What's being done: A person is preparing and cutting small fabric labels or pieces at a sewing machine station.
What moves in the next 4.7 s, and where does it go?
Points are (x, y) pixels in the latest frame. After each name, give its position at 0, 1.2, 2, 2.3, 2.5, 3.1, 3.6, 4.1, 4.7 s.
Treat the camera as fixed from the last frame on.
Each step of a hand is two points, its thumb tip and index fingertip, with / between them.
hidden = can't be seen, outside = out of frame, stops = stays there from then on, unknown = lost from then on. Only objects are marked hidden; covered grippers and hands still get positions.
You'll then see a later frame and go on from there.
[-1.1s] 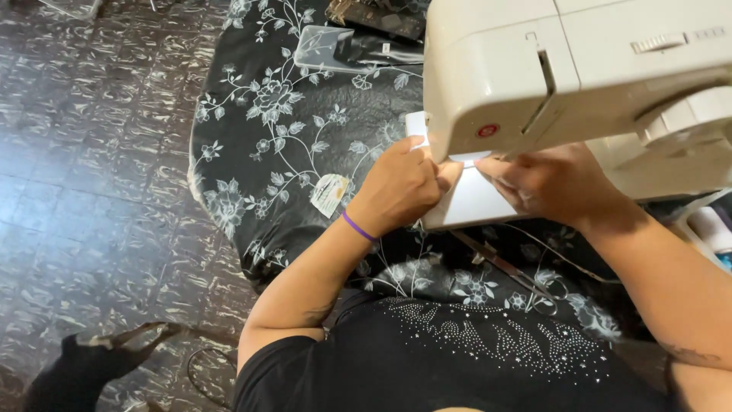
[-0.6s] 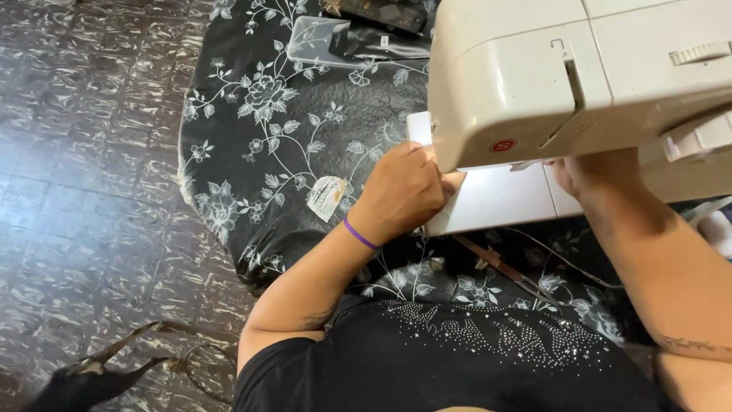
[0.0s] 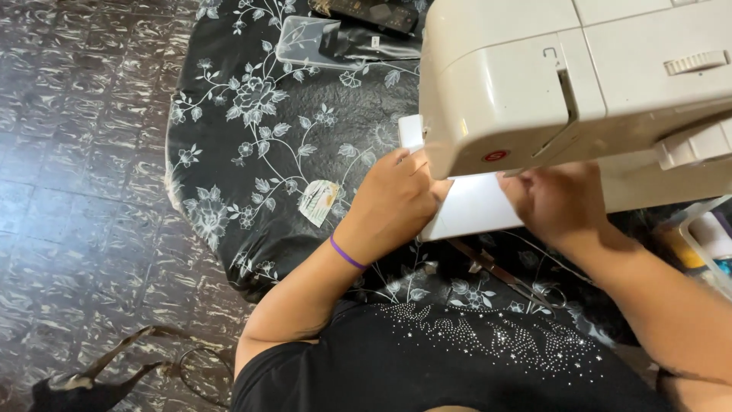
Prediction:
white patterned fabric piece: hidden hidden (474, 176) (472, 173) (470, 172) (468, 168) (475, 165) (477, 174) (368, 180)
left hand: (426, 181)/(429, 199) (431, 183)/(440, 190) (427, 175)/(428, 196) (419, 178)/(418, 200) (420, 178)/(413, 198) (424, 170)/(410, 193) (430, 165)/(418, 185) (430, 192)/(434, 195) (358, 217)/(358, 196)
right hand: (509, 168)/(525, 187) (501, 180)/(521, 194) (501, 180)/(523, 193) (499, 180)/(524, 193) (499, 178)/(523, 192) (497, 177)/(523, 186) (525, 137)/(521, 135) (557, 133)/(544, 119) (525, 133)/(530, 96)

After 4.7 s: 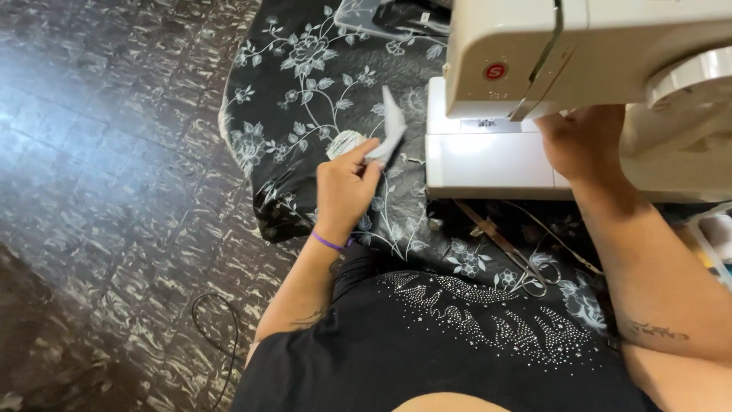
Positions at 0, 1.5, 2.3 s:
white patterned fabric piece: (390, 128) (493, 196) (524, 168)
left hand: (375, 161)/(379, 142) (455, 202)/(452, 184) (464, 214)/(472, 196)
right hand: (544, 105)/(555, 70) (528, 176)/(539, 188) (547, 136)/(586, 147)

